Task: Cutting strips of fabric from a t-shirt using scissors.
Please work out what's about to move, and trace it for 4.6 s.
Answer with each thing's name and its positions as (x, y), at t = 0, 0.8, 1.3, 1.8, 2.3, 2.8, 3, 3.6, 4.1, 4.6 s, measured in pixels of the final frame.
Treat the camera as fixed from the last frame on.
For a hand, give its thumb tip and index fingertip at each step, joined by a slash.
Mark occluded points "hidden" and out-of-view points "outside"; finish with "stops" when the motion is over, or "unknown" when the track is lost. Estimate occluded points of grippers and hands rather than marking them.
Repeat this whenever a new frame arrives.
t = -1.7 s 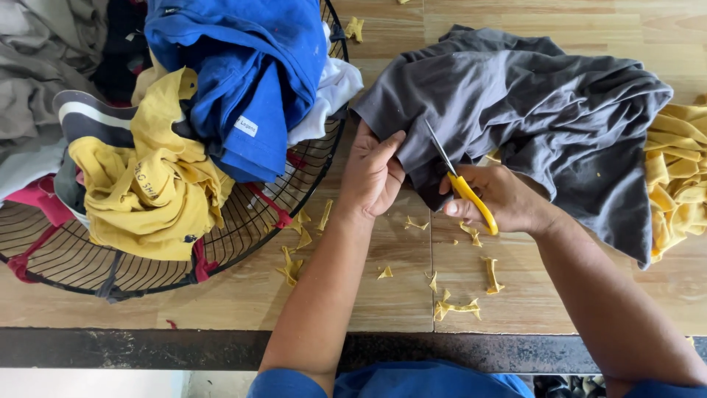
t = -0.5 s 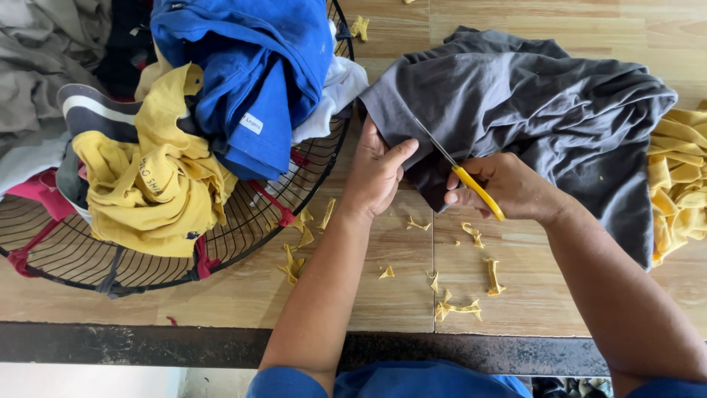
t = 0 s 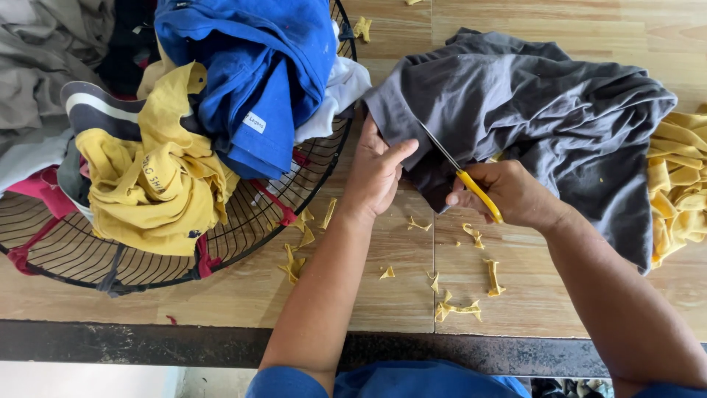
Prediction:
left hand: (423, 142)/(391, 95) (431, 151)/(413, 129) (442, 163)/(422, 137) (429, 147)/(411, 134) (442, 162)/(423, 138) (439, 152)/(423, 137) (443, 154)/(429, 138) (441, 156)/(430, 143) (433, 146)/(423, 136) (443, 160)/(431, 150)
right hand: (452, 203)/(459, 197) (438, 206)/(450, 195) (441, 203)/(449, 191) (446, 209)/(452, 200) (447, 203)/(455, 197) (442, 209)/(460, 201) (445, 202)/(460, 193) (446, 206)/(453, 191) (454, 209)/(461, 201) (449, 208)/(452, 183)

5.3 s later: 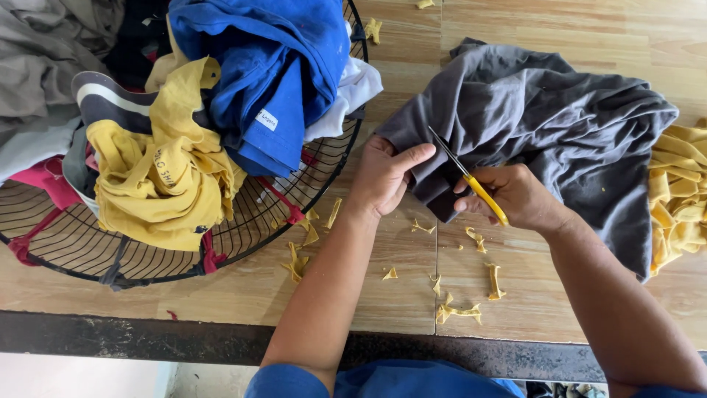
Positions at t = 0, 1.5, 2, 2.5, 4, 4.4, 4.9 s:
left hand: (437, 147)/(427, 134) (437, 148)/(429, 138) (449, 154)/(435, 153) (443, 160)/(429, 162) (449, 161)/(440, 143) (446, 158)/(437, 150) (444, 163)/(434, 160)
right hand: (458, 211)/(461, 196) (463, 214)/(468, 202) (458, 217)/(471, 206) stops

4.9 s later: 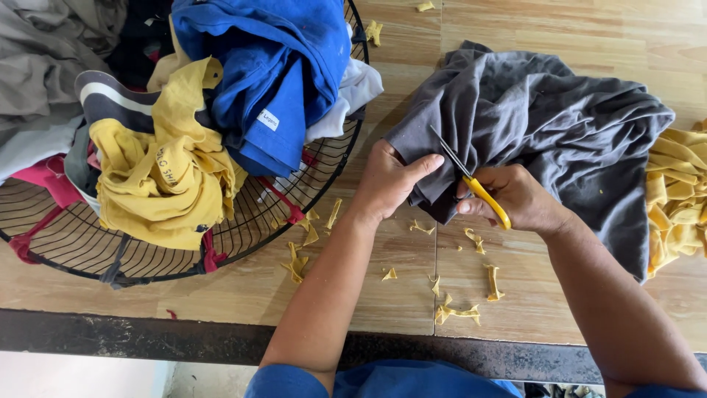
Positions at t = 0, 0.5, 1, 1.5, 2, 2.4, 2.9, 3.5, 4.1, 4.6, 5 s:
left hand: (444, 161)/(433, 158) (456, 171)/(445, 164) (457, 163)/(446, 161) (456, 170)/(442, 157) (454, 170)/(444, 159) (453, 170)/(444, 157) (458, 181)/(447, 151) (450, 165)/(439, 155) (466, 174)/(452, 156) (451, 166)/(439, 142) (449, 181)/(441, 153)

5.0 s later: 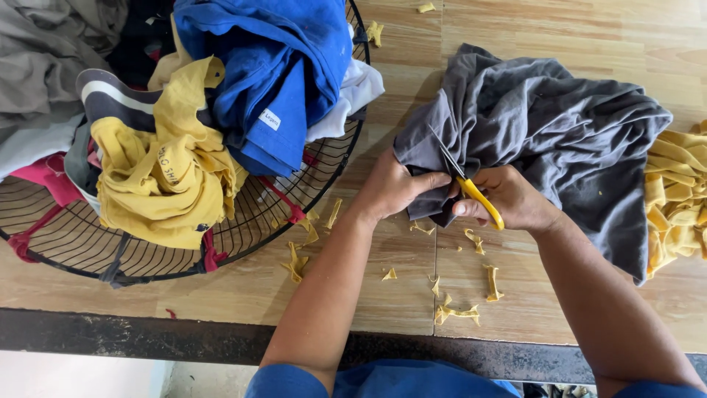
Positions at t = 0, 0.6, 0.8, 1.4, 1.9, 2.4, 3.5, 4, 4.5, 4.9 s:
yellow-handled scissors: (466, 182) (458, 184) (453, 183) (442, 183) (438, 184) (437, 183) (540, 137) (491, 69) (680, 27) (608, 69)
dark gray t-shirt: (540, 130) (539, 130) (538, 128) (540, 127) (541, 127) (539, 129) (519, 119) (529, 134) (534, 72) (521, 87)
left hand: (451, 181)/(443, 152) (430, 145)/(419, 140) (424, 134)/(415, 134) (433, 143)/(416, 123) (432, 146)/(415, 123) (430, 150)/(414, 127) (397, 127)/(396, 120) (427, 139)/(442, 152) (420, 125)/(444, 116) (461, 171)/(440, 201)
right hand: (452, 216)/(468, 208) (445, 211)/(452, 200) (440, 209)/(452, 204) (425, 208)/(435, 208) (426, 205)/(434, 203) (424, 206)/(435, 204) (514, 169)/(519, 138) (501, 82)/(503, 70) (624, 37)/(668, 19) (598, 86)/(633, 48)

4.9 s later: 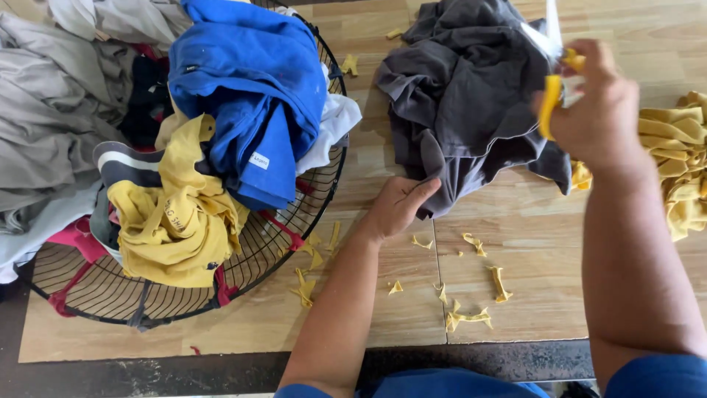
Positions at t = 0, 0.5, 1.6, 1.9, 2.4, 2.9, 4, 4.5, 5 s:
yellow-handled scissors: (553, 69) (390, 90) (516, 108) (482, 119) (414, 56) (488, 183) (465, 221) (467, 206) (466, 202)
dark gray t-shirt: (473, 99) (480, 104) (484, 114) (481, 113) (489, 111) (483, 102) (477, 105) stops
left hand: (433, 185)/(420, 215) (466, 225)/(463, 209) (459, 210)/(465, 206) (481, 227)/(482, 214) (477, 207)/(489, 203) (416, 114)/(440, 116) (399, 114)/(408, 109) (419, 125)/(429, 109) (416, 134)/(426, 117)
right hand: (550, 84)/(569, 47) (408, 108)/(401, 82) (504, 122)/(528, 93) (453, 150)/(484, 111) (389, 85)/(399, 74) (464, 217)/(456, 177) (456, 245)/(459, 242) (443, 229)/(449, 221) (443, 226)/(450, 219)

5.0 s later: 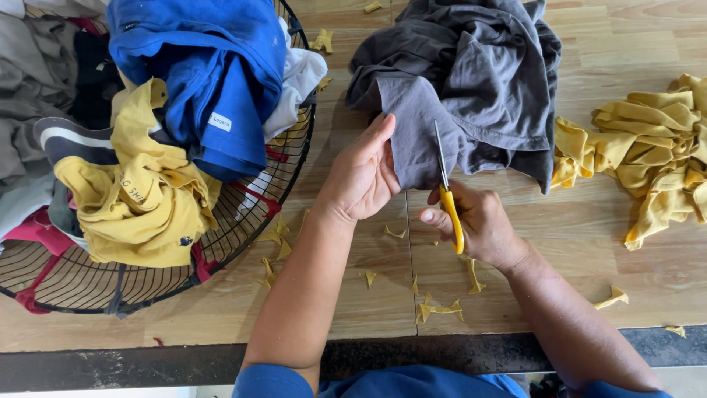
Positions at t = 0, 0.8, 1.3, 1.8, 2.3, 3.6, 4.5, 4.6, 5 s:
yellow-handled scissors: (446, 190) (439, 200) (438, 205) (433, 207) (429, 218) (424, 213) (416, 200) (416, 199) (415, 205)
dark gray t-shirt: (458, 91) (461, 97) (453, 98) (446, 98) (444, 105) (451, 102) stops
left hand: (394, 119)/(405, 101) (409, 169)/(406, 132) (412, 159)/(405, 132) (401, 171)/(400, 142) (400, 169)/(400, 152) (395, 157)/(392, 128) (392, 163)/(392, 143) (393, 160)/(391, 140) (386, 156)/(384, 133)
right hand: (422, 216)/(430, 209) (414, 225)/(429, 225) (418, 225)/(429, 231) (411, 233)/(421, 228) (409, 243)/(420, 245) (406, 235)/(416, 244) (396, 223)/(409, 232) (397, 220)/(409, 229) (398, 228)/(411, 238)

